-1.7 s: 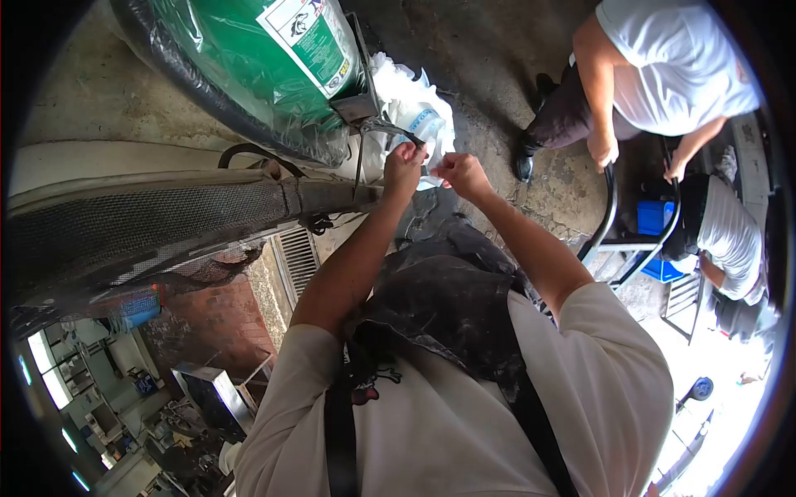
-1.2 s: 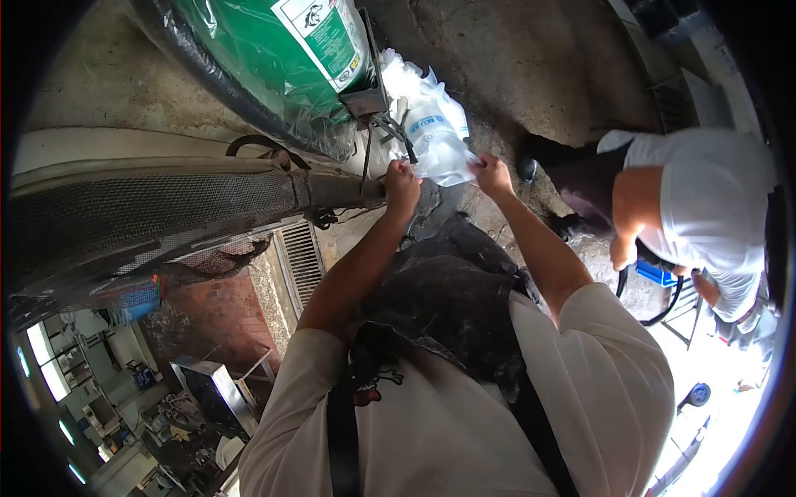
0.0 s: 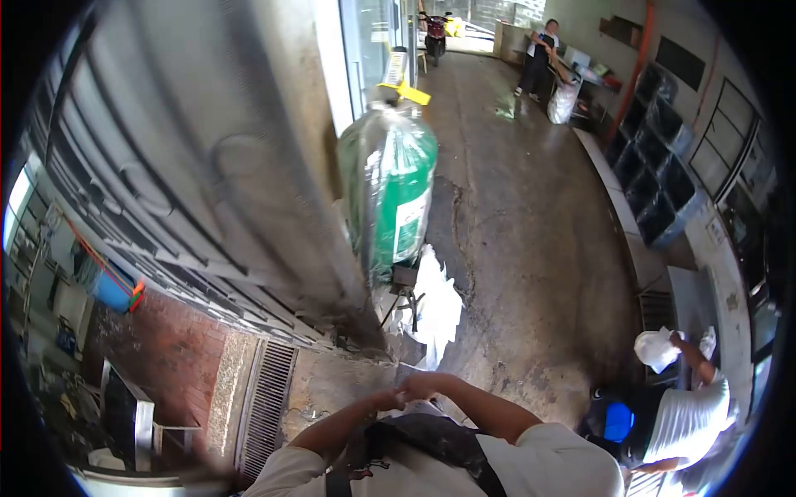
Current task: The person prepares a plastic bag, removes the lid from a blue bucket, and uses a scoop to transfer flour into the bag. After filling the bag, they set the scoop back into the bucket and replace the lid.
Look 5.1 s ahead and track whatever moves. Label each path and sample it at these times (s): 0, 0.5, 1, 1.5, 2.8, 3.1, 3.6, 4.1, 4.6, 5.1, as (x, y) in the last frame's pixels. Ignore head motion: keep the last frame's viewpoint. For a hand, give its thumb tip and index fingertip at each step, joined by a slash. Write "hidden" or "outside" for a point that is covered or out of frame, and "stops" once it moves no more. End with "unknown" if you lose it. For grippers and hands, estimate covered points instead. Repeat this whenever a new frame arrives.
torn translucent plastic bag: (419, 400) (269, 410) (179, 391) (127, 374) (63, 280) (62, 286) (53, 293) (52, 297) (45, 317) (44, 319)
left hand: (406, 407)/(409, 390) (243, 424)/(238, 418) (169, 396)/(173, 400) (118, 393)/(119, 392) (57, 285)/(61, 290) (60, 292)/(63, 292) (49, 299)/(51, 302) (48, 315)/(49, 316) (42, 334)/(43, 335) (40, 329)/(41, 329)
right hand: (406, 403)/(403, 400) (276, 371)/(277, 370) (182, 353)/(185, 358) (122, 346)/(124, 346) (59, 275)/(63, 276) (58, 280)/(60, 278) (55, 278)/(57, 279) (49, 281)/(51, 282) (43, 301)/(44, 302) (46, 303)/(47, 303)

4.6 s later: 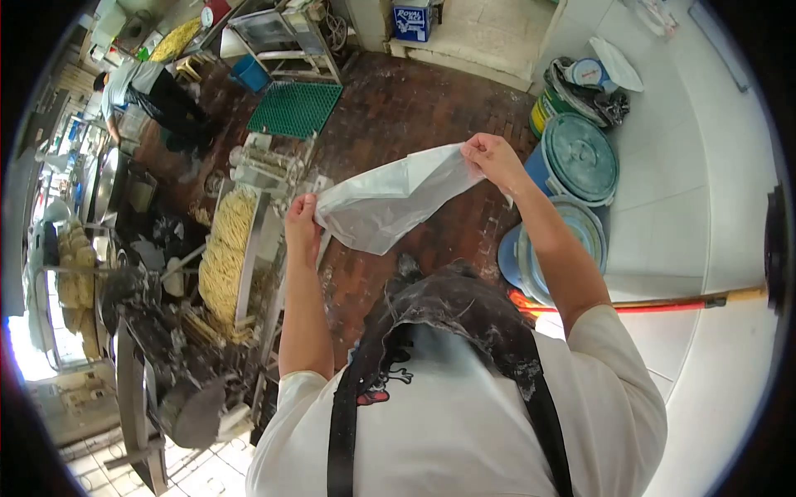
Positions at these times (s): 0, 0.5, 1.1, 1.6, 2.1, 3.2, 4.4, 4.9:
torn translucent plastic bag: (392, 196) (395, 109) (401, 44) (377, 0) outside (410, 3) (450, 41) (543, 194)
left hand: (311, 193)/(316, 192) (338, 94)/(346, 100) (352, 45)/(359, 52) outside outside (393, 4)/(396, 10) (443, 48)/(452, 51) (537, 194)/(537, 207)
right hand: (462, 149)/(463, 153) (464, 89)/(465, 94) (454, 39)/(455, 45) outside/(432, 3) outside outside (463, 41)/(467, 30) (519, 212)/(546, 203)

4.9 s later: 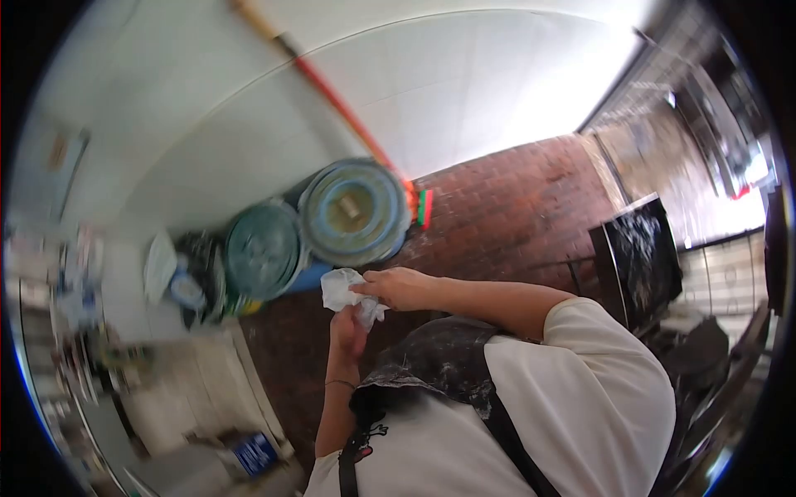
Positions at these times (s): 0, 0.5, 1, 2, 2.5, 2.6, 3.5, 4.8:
torn translucent plastic bag: (348, 293) (500, 168) (626, 127) (691, 111) (706, 116) (706, 114) (706, 110) (671, 35)
left hand: (352, 297)/(359, 286) (496, 170)/(494, 166) (625, 127)/(626, 137) (691, 108)/(689, 108) (705, 117)/(704, 118) (705, 116)/(704, 115) (706, 112)/(704, 111) (673, 66)/(671, 67)
right hand: (384, 305)/(356, 287) (520, 155)/(513, 147) (622, 132)/(638, 115) (697, 116)/(701, 118) (708, 115)/(708, 117) (708, 114)/(707, 114) (709, 112)/(708, 109) (669, 37)/(669, 35)

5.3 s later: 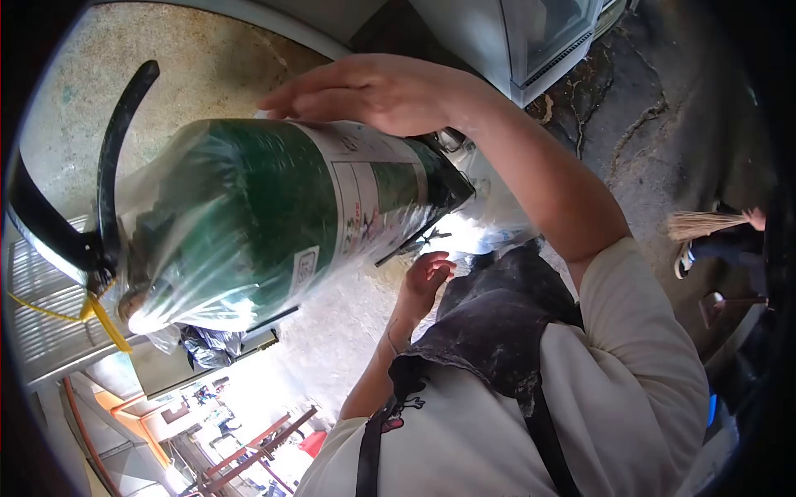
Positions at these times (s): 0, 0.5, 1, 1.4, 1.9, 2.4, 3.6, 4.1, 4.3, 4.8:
torn translucent plastic bag: (332, 91) (343, 113) (343, 113) (343, 113) hidden hidden hidden hidden hidden hidden
translucent plastic bag with blue print: hidden hidden hidden (471, 248) (490, 234) (489, 261) (472, 287) (471, 293) (468, 300) (479, 303)
left hand: (446, 267)/(446, 256) (463, 257)/(463, 247) (445, 259)/(415, 239) (466, 269)/(463, 259) (465, 260)/(458, 246) (479, 284)/(481, 274) (460, 304)/(462, 298) (473, 326)/(476, 315) (472, 324)/(478, 322) (425, 290)/(425, 290)
right hand: (302, 119)/(265, 108) (480, 104)/(465, 103) (530, 259)/(527, 251) (508, 291)/(507, 268) (547, 275)/(551, 260) (479, 307)/(498, 286) (482, 325)/(488, 331) (473, 342)/(478, 347) (476, 349)/(484, 351) (547, 334)/(554, 335)

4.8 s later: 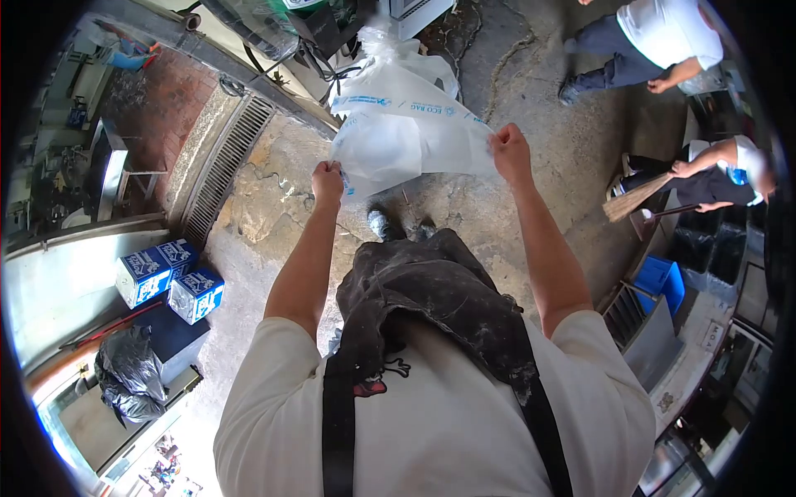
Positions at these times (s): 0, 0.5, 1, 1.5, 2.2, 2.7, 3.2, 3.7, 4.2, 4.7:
translucent plastic bag with blue print: (404, 139) (391, 144) (389, 174) (230, 217) (134, 149) (95, 129) (65, 93) (64, 103) (60, 89) (58, 90)
left hand: (339, 161)/(339, 166) (356, 170)/(352, 182) (362, 191)/(370, 199) (204, 229)/(210, 225) (128, 163)/(130, 162) (87, 158)/(89, 159) (57, 113)/(60, 113) (57, 126)/(58, 126) (52, 100)/(53, 101) (53, 105)/(53, 105)
right hand: (490, 136)/(497, 139) (432, 192)/(434, 192) (392, 248)/(381, 248) (262, 189)/(256, 191) (130, 119)/(133, 118) (97, 101)/(97, 101) (70, 75)/(71, 76) (68, 86)/(70, 87) (69, 73)/(70, 72) unknown

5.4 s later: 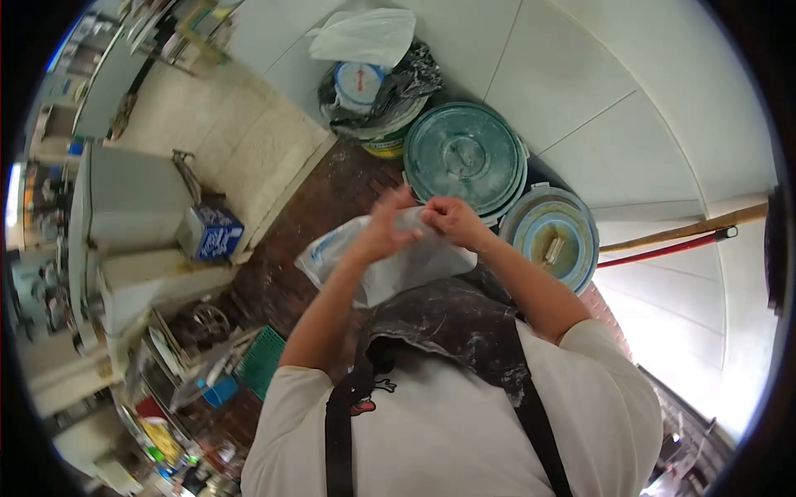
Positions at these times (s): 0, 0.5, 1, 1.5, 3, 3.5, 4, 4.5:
translucent plastic bag with blue print: (386, 258) (393, 187) (389, 174) (429, 201) (413, 175) (423, 158) (439, 173) (428, 169)
round green bucket lid: (463, 157) (463, 158) (456, 169) (548, 233) (547, 203) stops
left hand: (418, 228)/(410, 198) (399, 149)/(388, 156) (402, 152)/(395, 144) (459, 188)/(455, 187) (423, 145)/(417, 152) (440, 177)/(438, 171) (436, 176)/(433, 181) (430, 169)/(427, 174)
right hand: (424, 214)/(427, 222) (511, 167)/(526, 166) (506, 181)/(517, 195) (569, 266)/(580, 277) (444, 178)/(440, 181) (440, 171)/(438, 175) (444, 177)/(441, 180) (443, 178)/(441, 182)

